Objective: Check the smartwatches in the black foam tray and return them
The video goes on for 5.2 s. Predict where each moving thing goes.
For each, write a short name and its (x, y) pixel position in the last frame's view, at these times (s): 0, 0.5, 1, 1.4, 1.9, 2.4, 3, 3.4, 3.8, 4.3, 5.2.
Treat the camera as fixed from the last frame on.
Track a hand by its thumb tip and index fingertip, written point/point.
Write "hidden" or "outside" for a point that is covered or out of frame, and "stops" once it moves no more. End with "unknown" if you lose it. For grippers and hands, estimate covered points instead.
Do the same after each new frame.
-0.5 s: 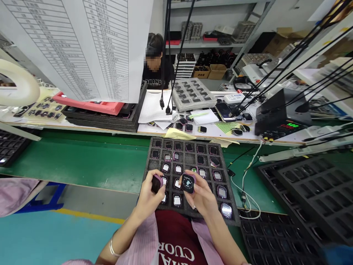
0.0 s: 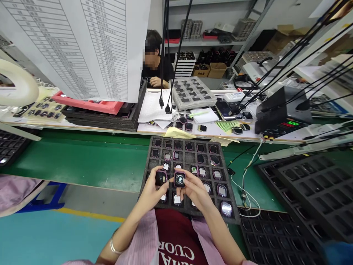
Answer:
purple smartwatch: (161, 177) (162, 178) (162, 179) (161, 178) (171, 177) (185, 171) (187, 177) (188, 180) (189, 179) (186, 179) (184, 179)
purple smartwatch: (180, 179) (183, 179) (184, 180) (186, 160) (193, 158) stops
purple smartwatch: (201, 158) (201, 158) (201, 158) (201, 158) (208, 159) (215, 160) (219, 179) (220, 180) (216, 179) (213, 179) (212, 181)
left hand: (167, 182)/(164, 167) (164, 179)/(165, 169) (165, 180)/(166, 170) (165, 180)/(164, 169) (175, 178)/(173, 168) (188, 174)/(188, 168) (193, 180)/(191, 167) (192, 184)/(193, 173) (193, 182)/(193, 169) (191, 181)/(192, 171) (189, 180)/(189, 169)
right hand: (183, 179)/(176, 169) (184, 182)/(180, 167) (183, 180)/(180, 169) (182, 165)/(183, 155) (198, 161)/(195, 154) (205, 159)/(203, 160) (213, 179)/(204, 167) (216, 180)/(205, 168) (213, 180)/(203, 168) (211, 180)/(202, 168) (210, 182)/(202, 170)

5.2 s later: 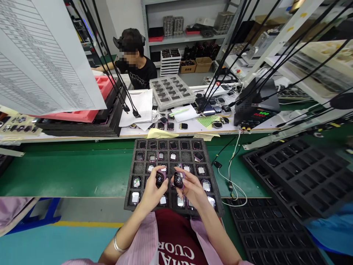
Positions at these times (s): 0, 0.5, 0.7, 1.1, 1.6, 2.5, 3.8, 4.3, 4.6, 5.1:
purple smartwatch: (160, 179) (158, 180) (156, 185) (159, 180) (161, 178) (158, 178) (161, 178) (159, 181) (159, 182) (162, 184)
purple smartwatch: (178, 180) (182, 180) (189, 188) (181, 180) (182, 179) (182, 166) (186, 157) stops
purple smartwatch: (199, 156) (199, 156) (199, 156) (199, 156) (199, 156) (199, 156) (202, 168) (181, 180) (181, 182) (180, 183)
left hand: (165, 180)/(164, 168) (164, 180)/(164, 169) (162, 185)/(162, 174) (167, 182)/(163, 168) (162, 181)/(163, 169) (161, 180)/(161, 169) (166, 179)/(165, 169) (164, 181)/(163, 168) (165, 183)/(164, 170) (165, 186)/(167, 176)
right hand: (182, 179)/(175, 168) (186, 181)/(180, 168) (195, 188)/(186, 174) (185, 179)/(176, 167) (182, 183)/(179, 166) (180, 172)/(180, 159) (198, 162)/(200, 166) (180, 177)/(178, 164) (183, 181)/(176, 167) (184, 182)/(176, 175)

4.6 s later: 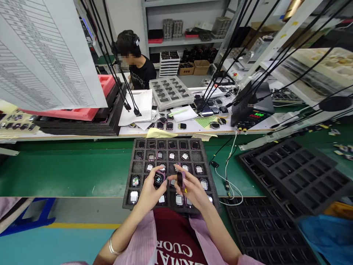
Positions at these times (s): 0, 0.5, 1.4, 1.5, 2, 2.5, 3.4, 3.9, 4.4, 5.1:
left hand: (164, 180)/(164, 168) (165, 184)/(166, 174) (165, 182)/(165, 171) (164, 182)/(165, 173) (163, 181)/(163, 172) (161, 181)/(161, 170) (162, 180)/(160, 168) (163, 187)/(161, 170) (162, 184)/(162, 176) (163, 187)/(163, 170)
right hand: (182, 178)/(175, 165) (183, 179)/(176, 173) (183, 181)/(175, 173) (183, 181)/(175, 173) (184, 180)/(177, 173) (188, 182)/(180, 174) (179, 193)/(173, 175) (174, 194)/(174, 175) (177, 186)/(172, 169) (186, 184)/(178, 173)

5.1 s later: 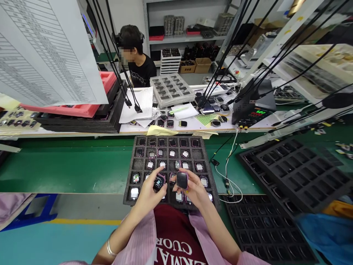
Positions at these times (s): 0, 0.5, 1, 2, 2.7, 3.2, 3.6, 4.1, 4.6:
right hand: (187, 180)/(179, 170) (185, 182)/(178, 171) (184, 182)/(178, 172) (187, 183)/(180, 172) (188, 179)/(179, 174) (182, 187)/(175, 167) (177, 192)/(175, 170) (190, 176)/(177, 172) (191, 177)/(179, 171)

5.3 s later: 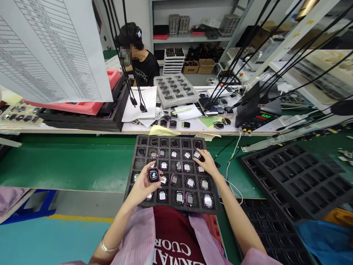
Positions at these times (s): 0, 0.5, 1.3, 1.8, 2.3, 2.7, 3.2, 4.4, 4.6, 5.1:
purple smartwatch: (153, 175) (148, 170) (139, 173) (143, 176) (145, 178) (145, 177) (144, 177) stops
purple smartwatch: (142, 152) (142, 152) (148, 155) (160, 169) (162, 172) stops
left hand: (161, 182)/(156, 162) (155, 171)/(151, 159) (144, 173)/(145, 165) (149, 178)/(149, 165) (150, 180)/(152, 169) (150, 180)/(152, 170) (149, 179)/(150, 168) (145, 175)/(146, 162) (142, 176)/(145, 161) (143, 177)/(146, 163)
right hand: (195, 157)/(195, 149) (162, 151)/(160, 151) (145, 154)/(144, 148) (164, 165)/(156, 158) (165, 169)/(157, 161) (164, 169)/(156, 161) (163, 171)/(156, 162) (162, 169)/(155, 163) (162, 171)/(158, 158) (162, 171)/(158, 158)

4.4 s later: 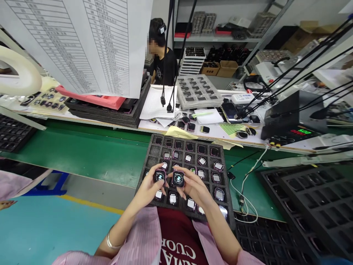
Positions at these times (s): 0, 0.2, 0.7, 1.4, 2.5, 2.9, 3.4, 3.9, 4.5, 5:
purple smartwatch: (160, 177) (159, 176) (161, 178) (159, 181) (159, 181) (159, 181) (158, 184) (159, 184) stops
left hand: (165, 179)/(164, 164) (161, 179)/(163, 164) (161, 180)/(165, 165) (165, 183)/(166, 174) (164, 184)/(166, 174) (164, 184)/(166, 174) (163, 185)/(164, 177) (166, 187)/(164, 171) (161, 183)/(166, 169) (167, 187)/(167, 171)
right hand: (183, 176)/(174, 167) (183, 177)/(177, 162) (182, 178)/(178, 163) (182, 181)/(177, 168) (182, 183)/(175, 170) (182, 184)/(176, 172) (186, 185)/(180, 172) (184, 184)/(177, 169) stops

